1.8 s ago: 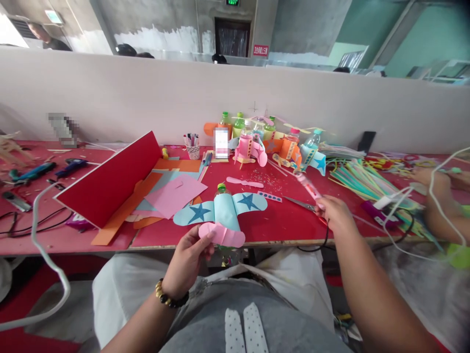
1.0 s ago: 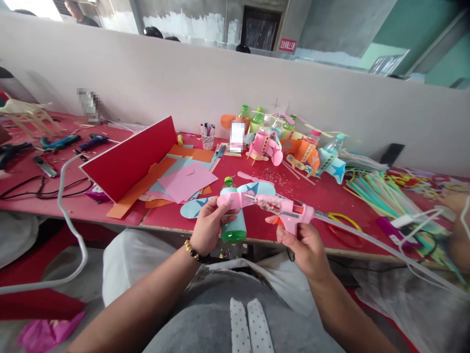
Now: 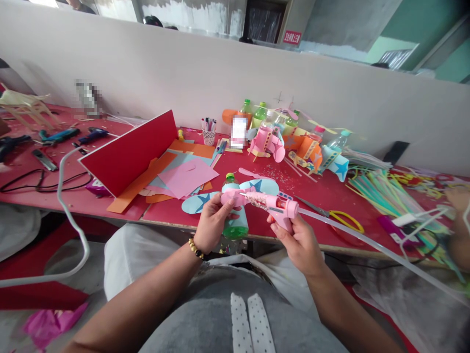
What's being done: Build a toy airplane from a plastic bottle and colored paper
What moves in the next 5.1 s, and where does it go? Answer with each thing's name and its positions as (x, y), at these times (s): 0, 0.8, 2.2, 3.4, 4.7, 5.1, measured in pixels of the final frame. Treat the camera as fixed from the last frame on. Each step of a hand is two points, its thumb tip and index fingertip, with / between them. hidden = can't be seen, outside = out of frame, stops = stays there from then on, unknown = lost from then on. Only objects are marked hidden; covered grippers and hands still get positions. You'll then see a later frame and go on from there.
pink hot glue gun: (275, 205) (276, 206) (279, 199) (279, 208) (325, 188) (317, 192)
pink paper tail piece with blue stars: (232, 199) (232, 197) (232, 195) (230, 191) (227, 194) (223, 194)
left hand: (235, 199)/(237, 200) (235, 199)/(235, 202) (231, 198)/(230, 195) (224, 194)/(225, 192) (220, 198)/(223, 194) (217, 199)/(218, 196)
right hand: (274, 225)/(271, 220) (275, 224)/(273, 222) (277, 218)/(276, 215) (278, 225)/(275, 220) (316, 206)/(316, 208) (314, 199)/(314, 205)

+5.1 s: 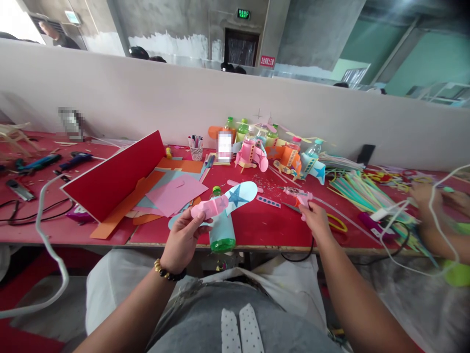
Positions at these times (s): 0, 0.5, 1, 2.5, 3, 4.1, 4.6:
pink paper tail piece with blue stars: (210, 208) (210, 210) (216, 218) (227, 225) (229, 228) stops
left hand: (204, 214)/(205, 211) (204, 218)/(205, 215) (207, 225)/(208, 227) (206, 229)/(217, 226) (209, 232)/(218, 226) (215, 229)/(216, 224) (217, 229)/(219, 224)
right hand: (299, 204)/(300, 209) (299, 203)/(299, 207) (253, 219)/(249, 201) (249, 224)/(239, 219) (249, 225)/(241, 221) (246, 223)/(244, 219) (247, 223)/(245, 220)

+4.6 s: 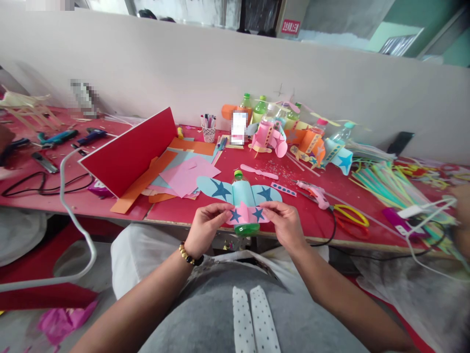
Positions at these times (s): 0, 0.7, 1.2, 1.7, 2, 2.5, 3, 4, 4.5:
left hand: (232, 213)/(234, 208) (231, 215)/(233, 210) (233, 218)/(237, 225) (234, 221)/(236, 227) (238, 227)/(244, 227) (240, 229)/(250, 219) (240, 230)/(252, 217) (231, 233)/(248, 217) (237, 233)/(249, 219)
right hand: (263, 210)/(260, 206) (262, 212)/(259, 208) (263, 214)/(253, 215) (261, 217)/(248, 216) (262, 218)/(248, 216) (257, 222)/(246, 219) (257, 222)/(245, 221) (260, 226)/(244, 218) (259, 229)/(244, 220)

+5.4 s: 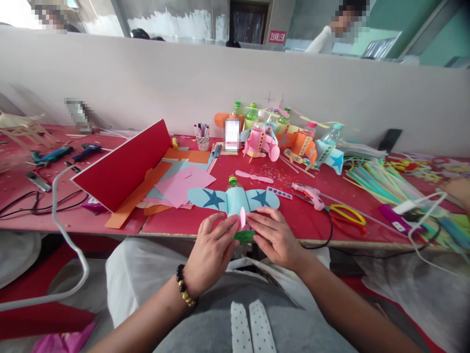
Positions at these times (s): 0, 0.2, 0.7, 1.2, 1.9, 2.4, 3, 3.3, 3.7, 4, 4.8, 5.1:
pink hot glue gun: (310, 194) (310, 194) (310, 194) (310, 194) (310, 194) (310, 194) (310, 194) (310, 194) (310, 192) (314, 193) (325, 207) (318, 217)
pink paper strip with blue dots: (280, 193) (280, 193) (280, 193) (280, 193) (280, 193) (279, 191) (287, 196) (291, 213) stops
left hand: (235, 241)/(243, 224) (235, 240)/(245, 224) (232, 238)/(246, 225) (217, 240)/(226, 221) (202, 240)/(204, 243) (204, 241)/(207, 242) (212, 254)/(219, 253) (274, 298)/(300, 286) (294, 252)/(296, 231) (294, 252)/(296, 232) (290, 248)/(289, 229) (289, 247)/(289, 229)
right hand: (256, 237)/(245, 222) (254, 235)/(243, 224) (254, 239)/(243, 228) (265, 239)/(260, 222) (292, 205)/(285, 202) (290, 204)/(284, 207) (294, 208)/(290, 203) (301, 221)/(296, 215) (310, 199)/(314, 198) (320, 200)/(317, 202) (321, 222)/(315, 216) (320, 228)/(314, 229)

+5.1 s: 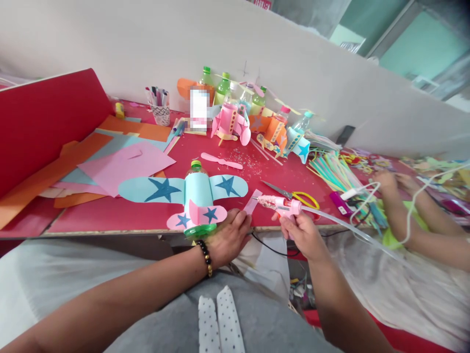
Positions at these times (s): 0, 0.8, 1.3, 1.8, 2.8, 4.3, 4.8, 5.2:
pink hot glue gun: (281, 205) (274, 211) (273, 209) (279, 201) (284, 187) stops
right hand: (281, 217)/(276, 217) (275, 223)/(275, 225) (274, 222)/(275, 221) (277, 212)/(273, 207) (282, 197)/(285, 200) (286, 187)/(290, 187) (262, 201)/(259, 203) (260, 200)/(258, 205)

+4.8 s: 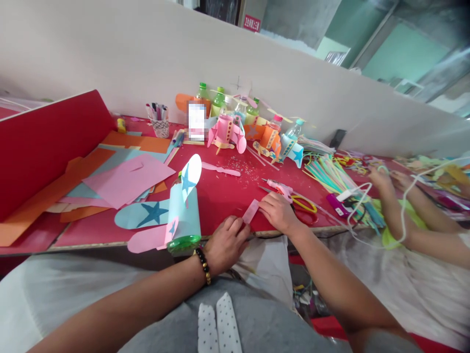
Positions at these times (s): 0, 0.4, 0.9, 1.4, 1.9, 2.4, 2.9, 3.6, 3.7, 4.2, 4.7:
pink paper strip with blue dots: (250, 211) (250, 210) (235, 219) (180, 223) (170, 220) (135, 222) (171, 198) (181, 199) stops
left hand: (248, 242)/(251, 228) (247, 243)/(251, 228) (207, 234)/(205, 230) (162, 200)/(159, 202) (151, 193)/(147, 202) (130, 180)/(119, 191) (171, 174)/(166, 179) (185, 179)/(180, 184) stops
right hand: (260, 206)/(257, 208) (258, 206)/(257, 210) (240, 221)/(242, 223) (191, 225)/(194, 227) (178, 222)/(183, 225) (184, 205)/(166, 203) (198, 202)/(187, 198) (202, 202)/(190, 199) stops

